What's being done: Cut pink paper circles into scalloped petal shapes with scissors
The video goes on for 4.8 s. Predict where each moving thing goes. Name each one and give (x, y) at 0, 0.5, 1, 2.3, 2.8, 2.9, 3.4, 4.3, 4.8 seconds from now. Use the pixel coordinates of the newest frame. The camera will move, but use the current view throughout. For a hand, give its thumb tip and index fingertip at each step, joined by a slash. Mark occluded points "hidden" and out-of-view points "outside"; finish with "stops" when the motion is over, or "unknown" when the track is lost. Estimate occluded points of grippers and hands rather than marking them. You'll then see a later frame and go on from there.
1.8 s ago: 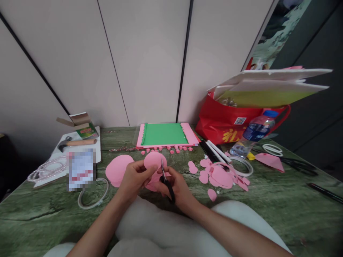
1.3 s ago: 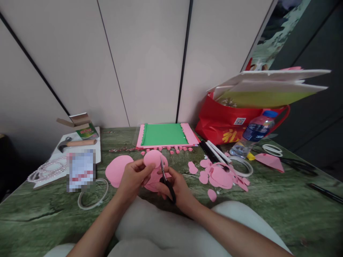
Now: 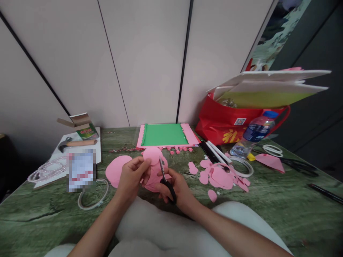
pink paper circle with spiral cut: (153, 156) (153, 160) (155, 163) (155, 158) (152, 161) stops
left hand: (154, 160)/(150, 169) (159, 166)/(153, 177) (161, 168)/(156, 178) (155, 162)/(151, 172) (157, 163)/(154, 178) (159, 165)/(154, 180) (161, 167)/(155, 182) (158, 164)/(153, 178) (158, 165)/(153, 180)
right hand: (153, 187)/(158, 178) (152, 188)/(157, 180) (152, 188)/(157, 179) (154, 188)/(160, 182) (151, 189)/(156, 186) (151, 190)/(156, 184) (153, 188)/(156, 181) (153, 188)/(159, 183) (152, 188)/(157, 186)

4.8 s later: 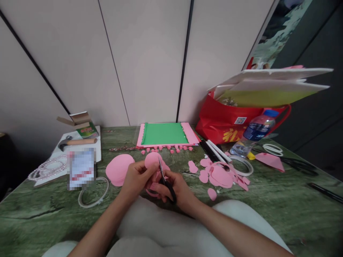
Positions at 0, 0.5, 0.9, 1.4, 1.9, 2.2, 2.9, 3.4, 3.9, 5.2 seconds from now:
left hand: (158, 164)/(153, 178) (161, 166)/(155, 179) (160, 166)/(153, 179) (157, 163)/(151, 176) (151, 159)/(148, 173) (155, 161)/(152, 175) (161, 167)/(154, 181) (160, 166)/(154, 180) (159, 164)/(152, 178) (157, 163)/(154, 177)

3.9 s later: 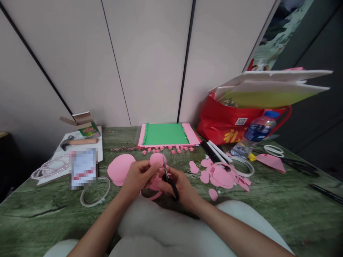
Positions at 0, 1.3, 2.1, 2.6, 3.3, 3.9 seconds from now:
left hand: (161, 164)/(154, 178) (159, 162)/(156, 176) (159, 163)/(154, 177) (156, 159)/(153, 172) (158, 162)/(153, 175) (153, 158)/(150, 171)

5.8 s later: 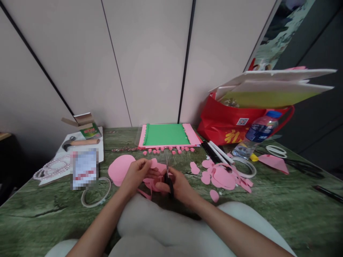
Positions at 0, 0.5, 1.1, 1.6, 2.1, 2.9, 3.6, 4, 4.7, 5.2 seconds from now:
black-handled scissors: (168, 178) (204, 155) (191, 160) (190, 157) (171, 174) (176, 172) (194, 156) (181, 168) (170, 179) (173, 177)
pink paper circle with spiral cut: (153, 184) (187, 152) (201, 154) (197, 145) (160, 176) (163, 177) (163, 177) (163, 177) hidden hidden
pink paper circle: (121, 168) (121, 168) (121, 168) (121, 168) (122, 164) (127, 166) (142, 149) (170, 153) (160, 145) (162, 151)
small pink paper piece: (154, 163) (149, 156) (195, 156) stops
left hand: (156, 161)/(153, 168) (149, 157)/(150, 162) (152, 172)/(155, 173) (139, 168)/(141, 165) (131, 167)/(127, 164) (126, 165)/(125, 169) (139, 153)/(135, 154) (160, 164)/(159, 158) (158, 160)/(159, 169) (162, 166)/(159, 176)
right hand: (154, 188)/(163, 177) (191, 150)/(198, 149) (196, 165)/(194, 156) (189, 159)/(185, 152) (175, 180)/(164, 170) (171, 176)/(170, 166) (183, 160)/(185, 156) (167, 170)/(172, 165) (161, 191)/(163, 177) (163, 185)/(165, 180)

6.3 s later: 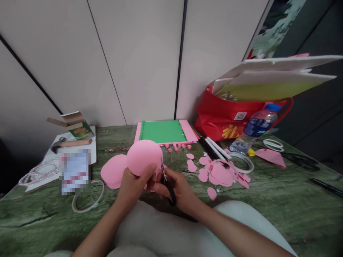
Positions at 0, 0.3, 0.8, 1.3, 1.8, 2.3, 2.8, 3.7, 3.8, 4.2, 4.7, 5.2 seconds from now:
pink paper circle: (145, 158) (146, 159) (146, 159) (146, 158) (150, 158) (150, 156) (149, 156) (151, 157) (151, 157) (151, 153) (150, 159) (151, 156)
right hand: (154, 187)/(158, 186) (154, 188)/(158, 179) (155, 188)/(161, 181) (154, 187)/(161, 183) (154, 188)/(162, 178) (156, 188)/(163, 178) (155, 188)/(162, 182) (155, 185)/(162, 178) (155, 185)/(162, 178) (156, 185)/(162, 180) (154, 188)/(160, 178) (155, 190)/(163, 178)

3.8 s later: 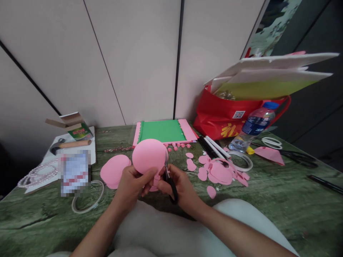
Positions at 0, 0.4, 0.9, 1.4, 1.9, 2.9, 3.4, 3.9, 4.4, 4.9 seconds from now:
left hand: (157, 169)/(152, 184) (157, 167)/(156, 179) (159, 170)/(154, 184) (159, 170)/(152, 184) (158, 169)/(150, 182) (157, 170)/(151, 185) (156, 169)/(149, 183) (156, 165)/(157, 179) (159, 170)/(153, 185) (159, 171)/(152, 183)

